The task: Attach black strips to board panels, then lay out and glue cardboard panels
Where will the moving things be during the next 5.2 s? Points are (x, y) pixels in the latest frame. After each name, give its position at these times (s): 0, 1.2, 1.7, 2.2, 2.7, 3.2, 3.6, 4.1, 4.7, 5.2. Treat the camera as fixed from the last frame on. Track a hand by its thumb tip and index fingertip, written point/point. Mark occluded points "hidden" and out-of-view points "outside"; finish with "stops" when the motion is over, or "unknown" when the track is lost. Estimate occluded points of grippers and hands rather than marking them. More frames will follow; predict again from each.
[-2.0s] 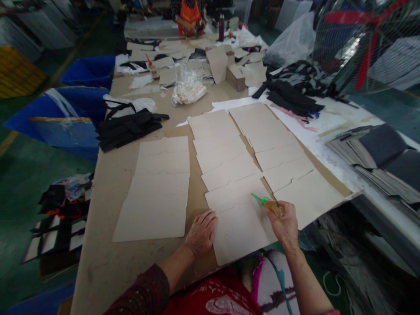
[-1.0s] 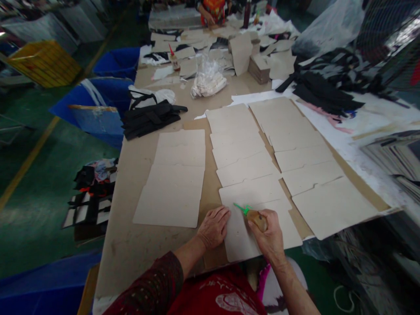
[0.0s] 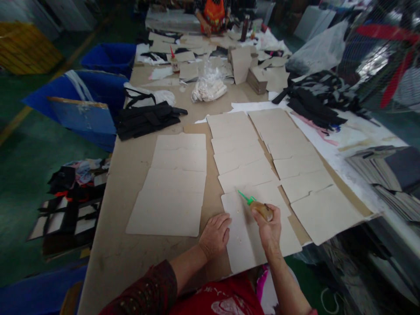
glue bottle with green nozzle: (260, 208) (256, 194) (283, 184) (279, 182) (286, 181) (284, 185) (282, 184) (287, 173) (271, 160) (271, 162)
left hand: (227, 231)/(233, 222) (227, 193)/(230, 188) (225, 190)/(229, 184) (224, 183)/(227, 176) (224, 183)/(229, 176) (224, 182)/(229, 174) (224, 182)/(229, 174) (223, 180)/(227, 173) stops
right hand: (254, 210)/(265, 207) (254, 196)/(257, 190) (280, 184)/(288, 184) (276, 183)/(283, 179) (281, 182)/(288, 180) (280, 185)/(289, 183) (278, 185)/(287, 184) (284, 172)/(294, 174) (268, 161)/(274, 158) (268, 163)/(274, 160)

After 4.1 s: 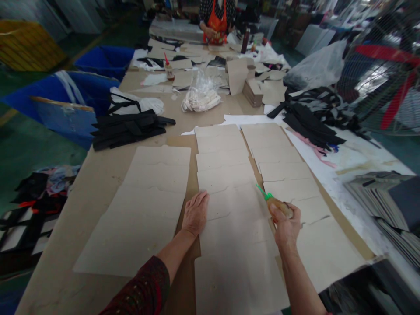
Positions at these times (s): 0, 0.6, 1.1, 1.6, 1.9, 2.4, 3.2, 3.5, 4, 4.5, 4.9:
glue bottle with green nozzle: (277, 205) (260, 186) (260, 188) (231, 190) (230, 188) (225, 191) (255, 165) (254, 164) (255, 163) (231, 166) (221, 165)
left hand: (205, 206)/(210, 196) (205, 204)/(208, 196) (205, 204)/(208, 195) (205, 205)/(209, 196) (205, 206)/(209, 197) (204, 206)/(208, 196) (198, 178)/(203, 171) stops
right hand: (273, 204)/(285, 206) (256, 187)/(264, 184) (256, 189)/(264, 185) (229, 194)/(235, 187) (227, 192)/(230, 185) (223, 195)/(230, 187) (251, 167)/(259, 163) (250, 166)/(257, 161) (252, 165)/(257, 160) (230, 168)/(236, 161) (220, 168)/(223, 162)

